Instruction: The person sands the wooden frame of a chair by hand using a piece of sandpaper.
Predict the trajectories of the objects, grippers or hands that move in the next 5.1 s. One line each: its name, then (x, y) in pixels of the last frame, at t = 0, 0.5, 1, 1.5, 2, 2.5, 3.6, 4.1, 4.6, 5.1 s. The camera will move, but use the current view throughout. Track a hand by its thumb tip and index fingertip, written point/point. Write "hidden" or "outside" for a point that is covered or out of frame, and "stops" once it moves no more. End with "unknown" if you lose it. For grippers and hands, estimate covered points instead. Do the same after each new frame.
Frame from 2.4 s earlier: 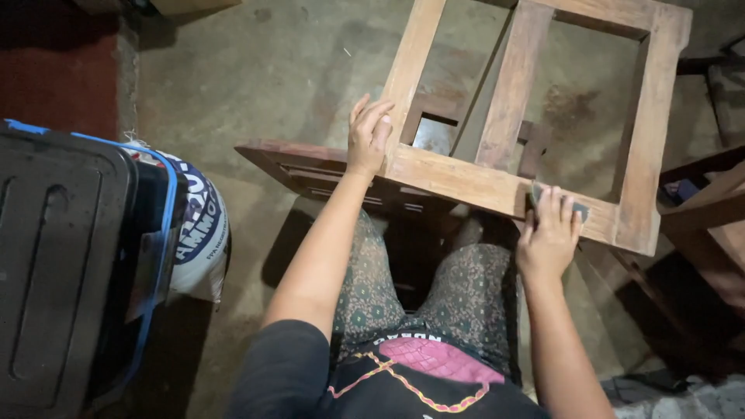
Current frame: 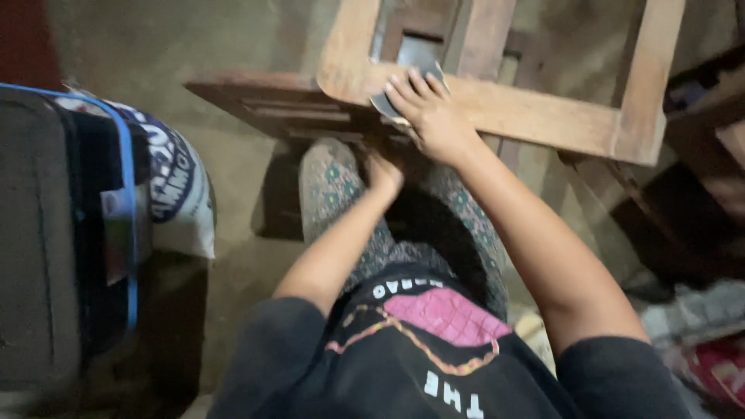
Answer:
dark sandpaper piece: (410, 92) (402, 83) (404, 86) (404, 94) (443, 96) (410, 89) (479, 96) (565, 97) (600, 113) (649, 121)
wooden chair frame: (483, 52) (483, 52) (483, 52) (483, 52) (483, 52) (488, 25) outside outside outside outside
left hand: (409, 152)/(397, 138) (396, 198)/(375, 206) (236, 131)/(216, 135) (293, 118)/(334, 125) (462, 213)/(474, 199) (361, 78)/(355, 56) (402, 36)/(384, 41) (399, 38)/(377, 52) (402, 37)/(382, 52) (401, 50)/(381, 57)
right hand: (396, 121)/(384, 83) (396, 123)/(381, 83) (400, 118)/(380, 80) (410, 124)/(385, 84) (443, 125)/(424, 84) (415, 126)/(403, 81) (476, 119)/(479, 90) (545, 113)/(563, 77) (571, 129)/(591, 96) (601, 136)/(634, 95)

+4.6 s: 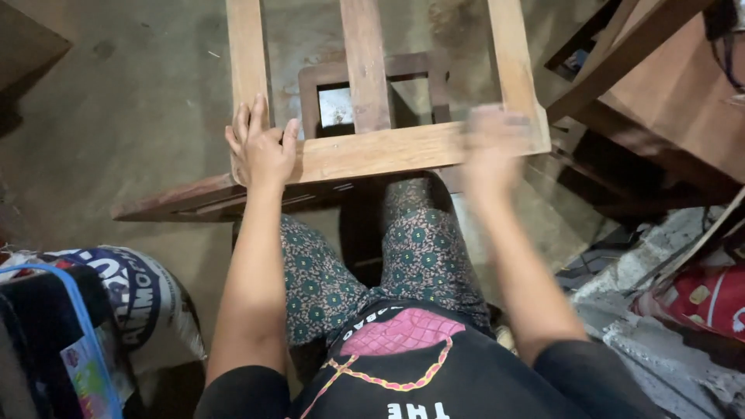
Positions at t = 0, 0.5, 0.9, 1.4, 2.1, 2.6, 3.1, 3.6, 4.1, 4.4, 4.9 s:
dark sandpaper piece: (494, 128) (533, 125) (505, 118) (494, 126) (486, 133) (340, 166) (338, 162) (325, 165) (323, 173) (331, 158) (281, 166)
wooden chair frame: (365, 61) (367, 64) (367, 59) (361, 54) (360, 67) (357, 52) (357, 52) (361, 43) (362, 47) (368, 66) (373, 71)
left hand: (299, 121)/(288, 136) (301, 132)/(288, 141) (310, 142)/(298, 139) (306, 146)/(299, 137) (282, 139)/(276, 106) (356, 183)/(347, 141) (362, 181)/(354, 141) (341, 169)/(355, 148) (332, 177)/(345, 141) (337, 154)/(327, 130) (316, 158)/(300, 140)
right hand: (477, 147)/(479, 117) (502, 147)/(512, 108) (480, 132)/(479, 96) (476, 147)/(474, 111) (466, 160)/(470, 118) (356, 180)/(362, 104) (394, 146)/(383, 107) (450, 118)/(454, 123) (453, 112)/(460, 124) (462, 116)/(462, 115) (491, 111)/(506, 81)

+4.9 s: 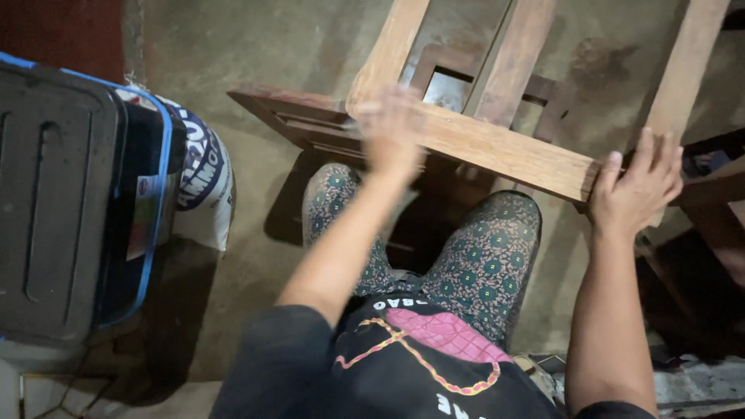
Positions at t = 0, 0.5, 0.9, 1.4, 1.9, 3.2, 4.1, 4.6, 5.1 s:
dark sandpaper piece: (388, 112) (374, 118) (520, 171) (545, 161) (426, 122) (379, 99) (477, 143) (459, 143) (452, 139)
wooden chair frame: (514, 64) (509, 74) (510, 71) (506, 71) (507, 65) (506, 66) (512, 52) (515, 41) (520, 32)
left hand: (423, 118)/(416, 96) (420, 152)/(406, 96) (541, 211)/(550, 169) (582, 216)/(579, 158) (419, 145)/(450, 115) (395, 118)/(404, 98) (480, 160)/(498, 135) (465, 155)/(465, 128) (464, 159)/(471, 133)
right hand: (614, 152)/(646, 131) (609, 151)/(615, 145) (620, 150)/(618, 156) (631, 151)/(627, 135) (621, 148)/(613, 146) (614, 147)/(614, 150) (586, 138)/(592, 133) (525, 128)/(528, 141) (533, 129)/(532, 144)

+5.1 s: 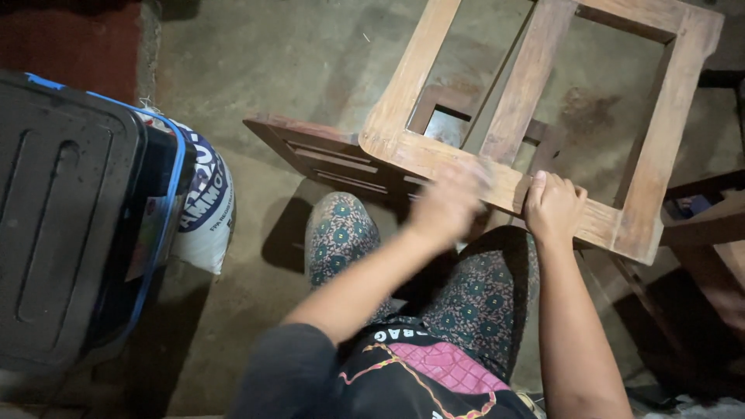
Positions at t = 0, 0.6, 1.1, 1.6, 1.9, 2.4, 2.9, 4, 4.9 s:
dark sandpaper piece: (463, 179) (391, 132) (380, 121) (371, 123) (494, 188) (512, 193) (564, 217) (521, 197) (465, 166)
wooden chair frame: (526, 87) (525, 89) (530, 87) (524, 93) (522, 91) (527, 94) (513, 109) (515, 106) (524, 84)
left hand: (474, 199)/(481, 175) (412, 152)/(413, 128) (403, 150)/(393, 124) (398, 150)/(392, 127) (481, 203)/(490, 182) (499, 209)/(505, 184) (561, 237)/(571, 212) (516, 215)/(526, 190) (464, 169)/(478, 164)
right hand: (537, 174)/(536, 187) (539, 177)/(537, 189) (541, 177)/(538, 190) (541, 177)/(536, 189) (541, 177)/(536, 187) (550, 175)/(539, 180) (605, 199)/(581, 200) (604, 196)/(585, 198) (601, 196)/(581, 204)

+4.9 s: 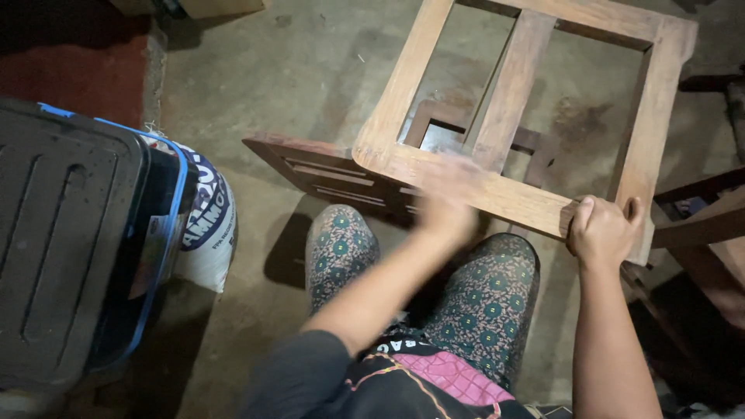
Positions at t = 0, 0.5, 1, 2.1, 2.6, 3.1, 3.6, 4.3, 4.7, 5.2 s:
dark sandpaper piece: (456, 175) (402, 159) (376, 139) (371, 142) (370, 142) (365, 136) (470, 197) (473, 140) (431, 142) (408, 102)
wooden chair frame: (510, 95) (509, 99) (507, 95) (511, 97) (506, 112) (500, 115) (508, 95) (506, 88) (504, 91) (493, 66)
left hand: (456, 177)/(469, 173) (408, 179)/(426, 154) (399, 161)/(391, 147) (397, 165)/(386, 150) (381, 162)/(370, 147) (385, 159)/(378, 137) (478, 215)/(486, 190) (486, 165)/(490, 141) (445, 169)/(439, 141) (413, 116)/(413, 96)
right hand: (591, 199)/(574, 208) (589, 200)/(573, 212) (557, 194)/(550, 181) (548, 196)/(552, 190) (554, 194)/(557, 187) (552, 193)/(558, 183) (548, 188)/(552, 184) (553, 182)/(552, 196) (571, 188)/(573, 193) (535, 173)/(534, 191)

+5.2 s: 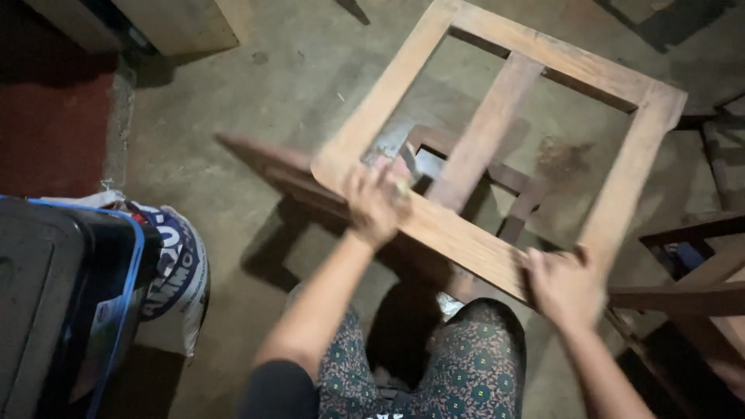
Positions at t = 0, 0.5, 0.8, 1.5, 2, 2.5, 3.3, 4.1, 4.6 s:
dark sandpaper piece: (393, 175) (402, 161) (459, 227) (272, 207) (265, 228) (443, 279) (243, 232) (321, 243) (292, 225)
wooden chair frame: (484, 137) (458, 98) (453, 97) (402, 141) (389, 164) (402, 161) (404, 182) (386, 163) (390, 154)
left hand: (399, 190)/(399, 168) (378, 184)/(362, 162) (467, 244)/(478, 216) (277, 227)/(278, 202) (278, 247)/(270, 224) (439, 296)/(437, 270) (264, 245)/(247, 224) (321, 257)/(311, 234) (301, 244)/(294, 226)
right hand: (534, 250)/(532, 264) (471, 161)/(465, 155) (497, 154)/(522, 174) (380, 217)/(391, 233) (431, 326)/(447, 252) (456, 312)/(473, 240) (435, 290)/(440, 241) (353, 286)/(350, 219) (353, 280)/(362, 241)

